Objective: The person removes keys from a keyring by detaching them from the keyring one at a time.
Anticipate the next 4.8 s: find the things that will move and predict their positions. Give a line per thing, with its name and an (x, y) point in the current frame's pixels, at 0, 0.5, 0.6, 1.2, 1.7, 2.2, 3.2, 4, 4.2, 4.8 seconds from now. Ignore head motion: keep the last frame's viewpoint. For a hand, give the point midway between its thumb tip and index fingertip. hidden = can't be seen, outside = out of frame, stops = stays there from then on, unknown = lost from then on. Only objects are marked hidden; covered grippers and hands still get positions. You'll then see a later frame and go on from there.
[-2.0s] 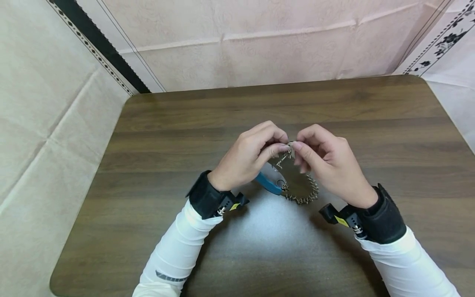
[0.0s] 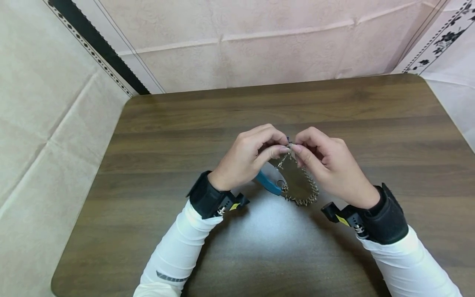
left hand: (285, 149) (282, 148) (282, 148) (283, 149) (282, 151) (284, 150) (284, 146) (283, 146) (282, 145) (269, 130)

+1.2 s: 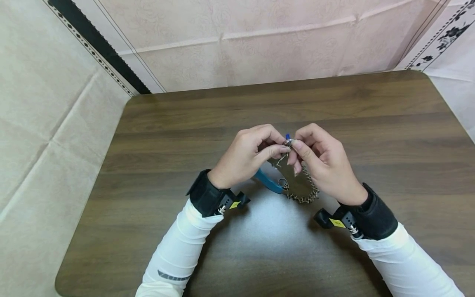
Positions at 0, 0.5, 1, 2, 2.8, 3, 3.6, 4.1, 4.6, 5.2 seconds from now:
blue key tag with white label: (288, 137) (287, 138) (290, 138) (288, 136) (289, 139) (288, 139) (282, 134) (244, 118) (242, 124) (247, 136)
left hand: (284, 148) (284, 150) (286, 149) (285, 145) (285, 145) (283, 144) (270, 129) (240, 110) (237, 113) (244, 129)

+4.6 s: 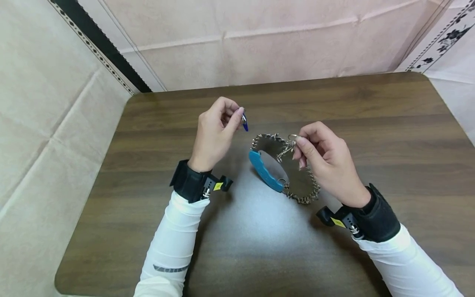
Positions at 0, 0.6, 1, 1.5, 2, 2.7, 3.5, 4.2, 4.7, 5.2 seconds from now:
metal chain keyring with teal handle and tags: (284, 169) (289, 169) (289, 169) (290, 169) (288, 169) (288, 168) (289, 167) (272, 160) stops
blue key tag with white label: (244, 122) (254, 134) (254, 138) (251, 142) (249, 143) (268, 143) stops
left hand: (240, 111) (245, 128) (244, 135) (237, 143) (235, 144) (269, 132) (279, 136) (268, 124) stops
right hand: (296, 143) (297, 144) (297, 143) (296, 144) (295, 144) (294, 146) (298, 145) (282, 155) (270, 169) (272, 173)

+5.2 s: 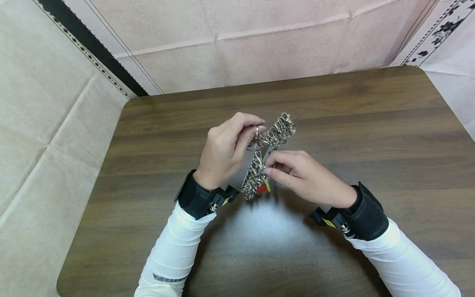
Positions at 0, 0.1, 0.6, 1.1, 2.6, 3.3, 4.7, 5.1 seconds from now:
metal chain keyring with teal handle and tags: (264, 158) (264, 158) (265, 155) (262, 157) (273, 178) (274, 179) (283, 173) (282, 175)
left hand: (258, 124) (257, 124) (258, 124) (257, 124) (268, 136) (270, 137) (280, 159) (277, 157)
right hand: (264, 172) (265, 171) (271, 160) (265, 174) (276, 163) (277, 161) (283, 153) (283, 154)

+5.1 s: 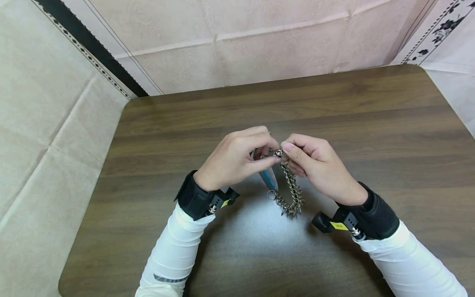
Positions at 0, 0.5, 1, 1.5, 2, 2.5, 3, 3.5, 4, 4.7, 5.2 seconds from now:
left hand: (277, 157) (273, 153) (270, 151) (277, 157) (278, 157) (276, 152) (277, 153) (275, 148) (276, 148) (279, 148) (279, 145)
right hand: (283, 154) (286, 154) (288, 155) (287, 153) (287, 155) (286, 150) (289, 155) (289, 153) (289, 154) (284, 143) (287, 135)

